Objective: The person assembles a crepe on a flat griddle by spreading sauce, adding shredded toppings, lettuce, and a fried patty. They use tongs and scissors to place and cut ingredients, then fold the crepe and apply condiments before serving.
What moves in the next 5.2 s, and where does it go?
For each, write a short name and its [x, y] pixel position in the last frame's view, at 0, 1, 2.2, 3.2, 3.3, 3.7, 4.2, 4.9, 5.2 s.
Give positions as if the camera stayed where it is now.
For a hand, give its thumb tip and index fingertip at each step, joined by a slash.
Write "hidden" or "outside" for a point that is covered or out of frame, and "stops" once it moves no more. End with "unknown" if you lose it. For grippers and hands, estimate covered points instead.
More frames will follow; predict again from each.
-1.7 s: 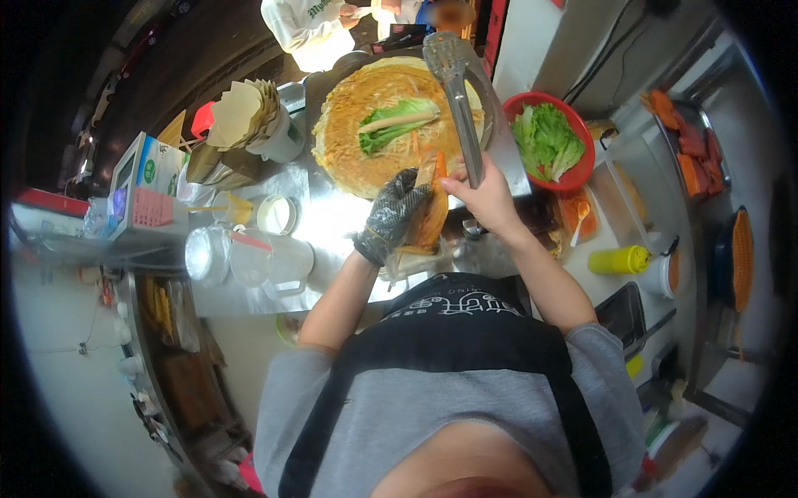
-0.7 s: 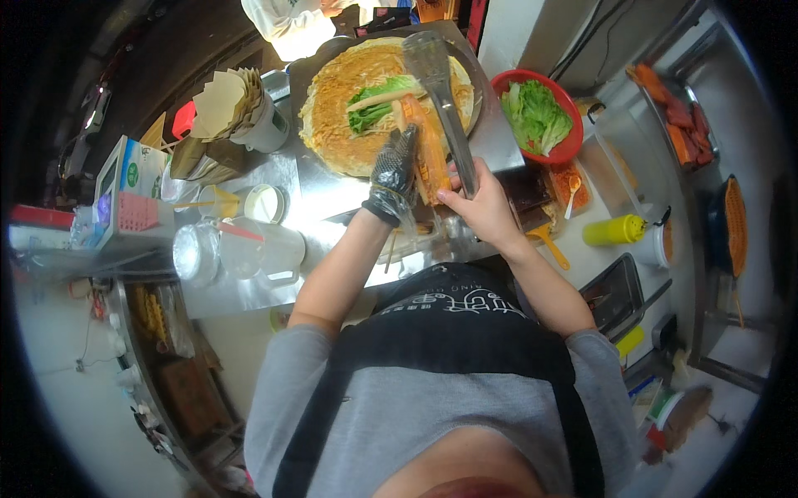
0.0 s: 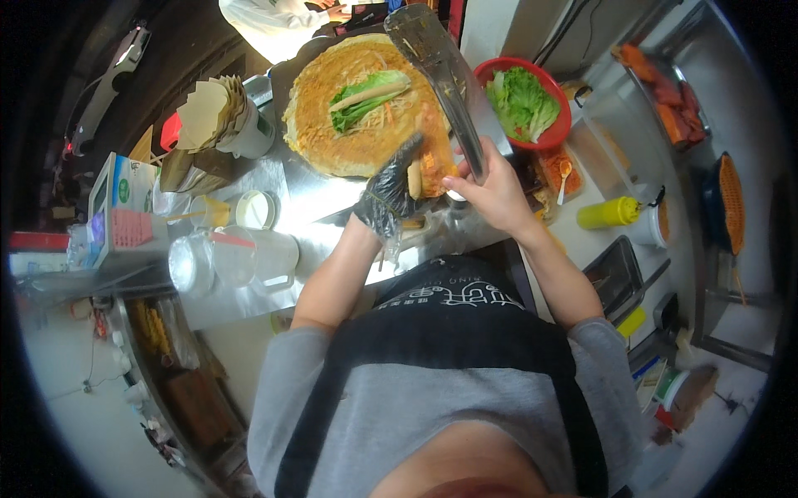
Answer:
metal tongs: [449, 90] [465, 77] [536, 47] [667, 280] [663, 296] [631, 309] [617, 335] [591, 193] [576, 194]
orange plastic sausage packet: [433, 156] [447, 165] [469, 151] [603, 264] [607, 269] [602, 280] stops
pale sausage stick: [414, 179] [422, 202] [394, 197] [379, 72] [381, 80] [380, 85] stops
left hand: [413, 139]/[438, 139] [433, 164]/[425, 117] [414, 174]/[415, 173] [371, 86]/[374, 70] [361, 88]/[365, 72] [360, 83]/[364, 78] [353, 88]/[348, 87] [343, 100]/[346, 98] [352, 105]/[347, 104]
right hand: [447, 181]/[459, 153] [478, 183]/[480, 149] [520, 129]/[529, 106] [626, 284]/[635, 287] [624, 294]/[630, 297] [607, 301]/[611, 307] [599, 320]/[594, 331] [573, 225]/[582, 210] [571, 211]/[570, 206]

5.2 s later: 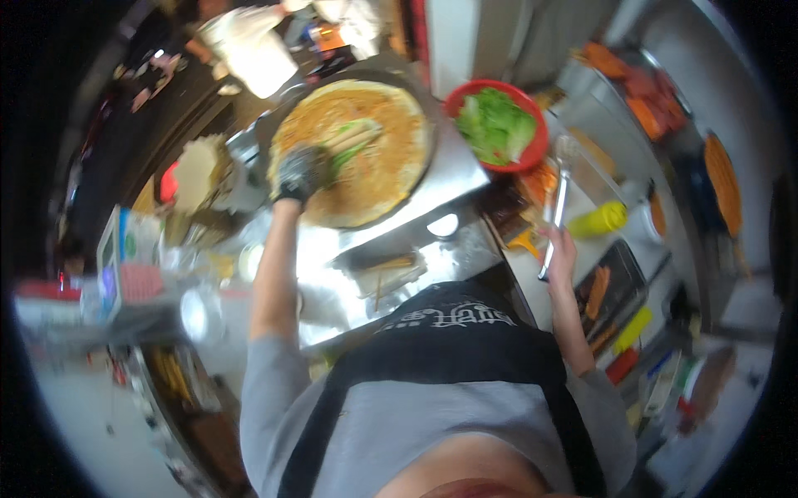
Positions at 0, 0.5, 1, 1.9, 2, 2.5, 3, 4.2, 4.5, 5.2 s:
metal tongs: [557, 209] [588, 219] [644, 190] [627, 185] [632, 189] [631, 228] [483, 185] [417, 173] [394, 175] [384, 142]
golden crispy cracker sheet: [594, 152] [594, 152] [594, 152] [595, 146] [598, 146] [592, 141] [373, 132] [341, 151] [351, 154] [351, 147]
left hand: [327, 158]/[323, 157] [313, 202]/[308, 184] [406, 182]/[406, 166] [534, 167]/[540, 149] [536, 168]/[542, 151] [529, 184]/[523, 168] [362, 137]/[358, 129] [317, 148]/[308, 142] [334, 150]/[326, 145] [319, 136]/[319, 137]
right hand: [553, 228]/[553, 222] [580, 266]/[587, 255] [643, 197]/[646, 216] [638, 207]/[632, 207] [641, 209]/[634, 211] [643, 257]/[632, 252] [507, 221]/[495, 214] [445, 199]/[431, 201] [422, 202]/[415, 206] [418, 183]/[412, 175]

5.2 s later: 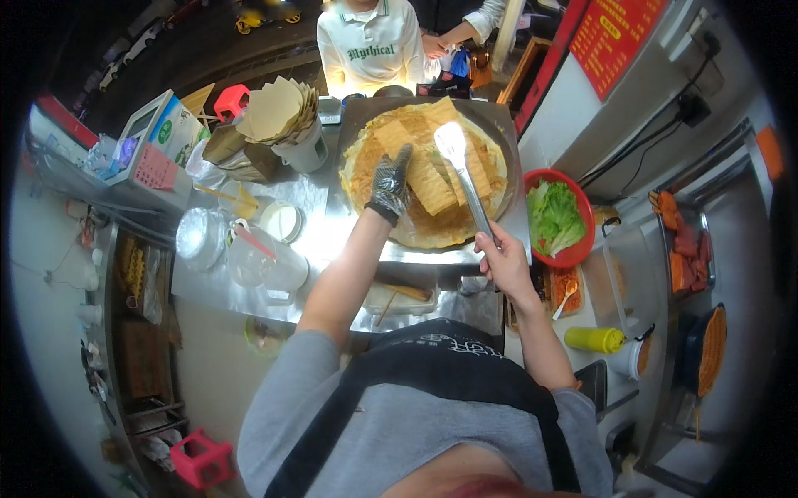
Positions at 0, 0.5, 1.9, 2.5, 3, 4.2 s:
metal tongs: [468, 184] [449, 221] [497, 223] [480, 214] [486, 194] [554, 413]
golden crispy cracker sheet: [426, 169] [426, 192] [421, 186] [435, 164] [435, 166] [428, 165]
left hand: [410, 145]/[405, 144] [397, 158]/[414, 160] [437, 180]/[430, 156] [407, 181]/[417, 158] [401, 179]/[410, 158] [464, 268]/[477, 256]
right hand: [478, 235]/[474, 225] [473, 256]/[464, 256] [514, 264]/[503, 254] [486, 233]/[478, 245] [485, 235]/[481, 233] [530, 416]/[533, 421]

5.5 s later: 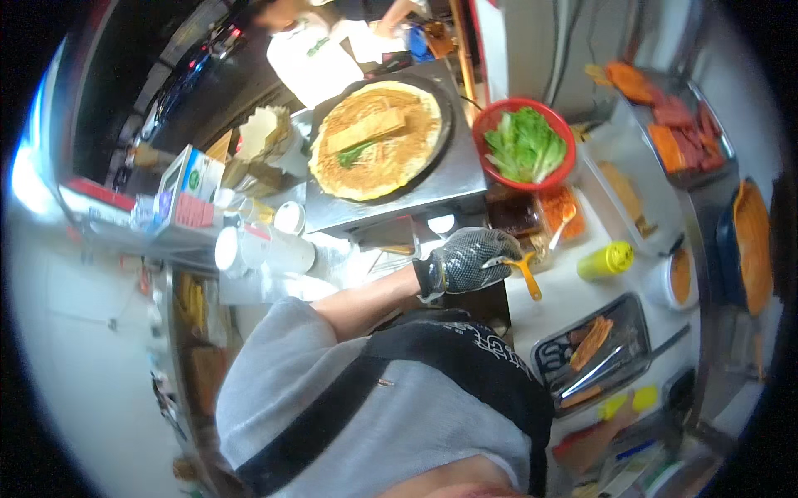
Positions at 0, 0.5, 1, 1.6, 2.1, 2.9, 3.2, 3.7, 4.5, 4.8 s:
yellow multi-nozzle squeeze bottle: [630, 403] [609, 263] [307, 85] [302, 102] [296, 117] [307, 112] [332, 98] [357, 70] [603, 310] [639, 409]
left hand: [506, 274]/[515, 259] [420, 239]/[424, 224] [322, 245]/[323, 234] [305, 239]/[303, 229] [307, 244]/[305, 235] [301, 247]/[301, 238] [299, 244]/[299, 234] [308, 235]/[309, 225] [344, 237]/[353, 224] [429, 284]/[441, 268]
right hand: [635, 360]/[642, 360] [632, 291]/[650, 239] [315, 88]/[332, 64] [314, 108]/[331, 84] [310, 124]/[324, 98] [313, 118]/[331, 92] [340, 99]/[359, 74] [360, 79]/[383, 58] [620, 306]/[614, 292] [636, 390]/[641, 404]

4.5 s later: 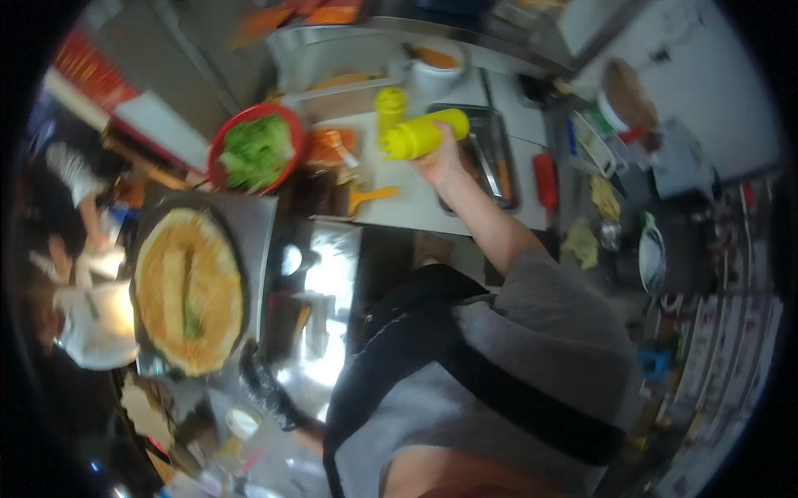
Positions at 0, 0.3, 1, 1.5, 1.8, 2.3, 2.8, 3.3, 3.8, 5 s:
metal tongs: [483, 164] [483, 164] [483, 164] [483, 164] [483, 164] [483, 164] [483, 164] [483, 164] [483, 164] [405, 179]
yellow multi-nozzle squeeze bottle: [426, 133] [534, 140] [527, 141] stops
red squeeze bottle: [545, 183] [544, 184] [544, 185] [347, 181] [113, 381] [108, 341] [124, 346] [162, 245] [528, 138] [541, 171]
left hand: [257, 354]/[249, 341] [331, 278]/[320, 261] [399, 246]/[390, 224] [291, 358]/[274, 344] [270, 430]/[256, 424] [266, 434]/[254, 430] [257, 418]/[244, 414] [252, 409]/[241, 402] [281, 337]/[272, 320] [300, 369]/[285, 357]
right hand: [432, 123]/[418, 127] [517, 141]/[533, 141] [531, 183]/[543, 181] [380, 136]/[367, 112] [138, 323]/[115, 290] [125, 316]/[108, 285] [148, 330]/[129, 297] [189, 186]/[188, 188] [519, 127]/[512, 129] [430, 211]/[428, 191]

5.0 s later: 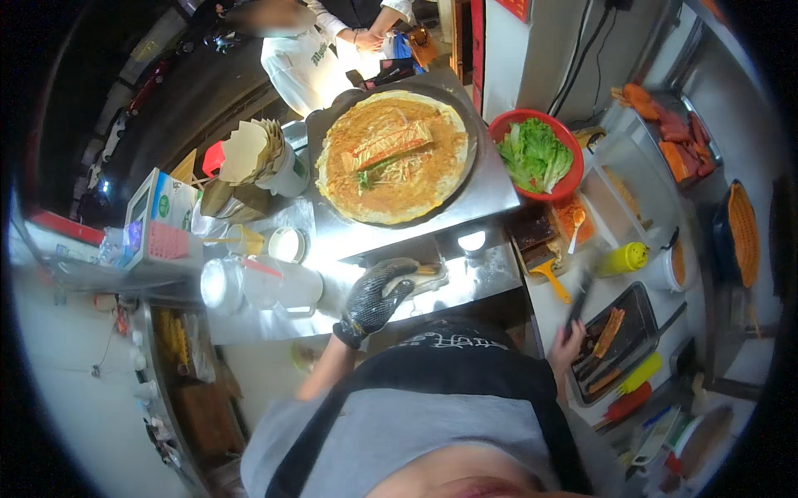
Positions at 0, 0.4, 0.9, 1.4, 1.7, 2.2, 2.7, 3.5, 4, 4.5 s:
metal tongs: [580, 296] [521, 165] [471, 181] [445, 138] [431, 106] [440, 104] [464, 176] [466, 167] [444, 167] [456, 198]
large golden crepe: [393, 157] [393, 157] [393, 157] [397, 140] [401, 146] [395, 150] [394, 146] [394, 140] [377, 140] [376, 142]
left hand: [414, 283]/[417, 267] [340, 270]/[340, 255] [335, 169]/[335, 161] [376, 147]/[380, 143] [370, 140]/[374, 142] [413, 168]/[407, 143] [423, 153]/[414, 133] [428, 147]/[424, 130] [418, 153]/[415, 131] [401, 171]/[408, 144]
right hand: [563, 329]/[578, 319] [562, 199]/[553, 168] [534, 177]/[510, 161] [503, 126]/[487, 113] [475, 97]/[465, 87] [477, 123]/[480, 126] [470, 202]/[471, 202] [468, 193]/[468, 193] [485, 205]/[478, 180] [468, 213]/[463, 222]

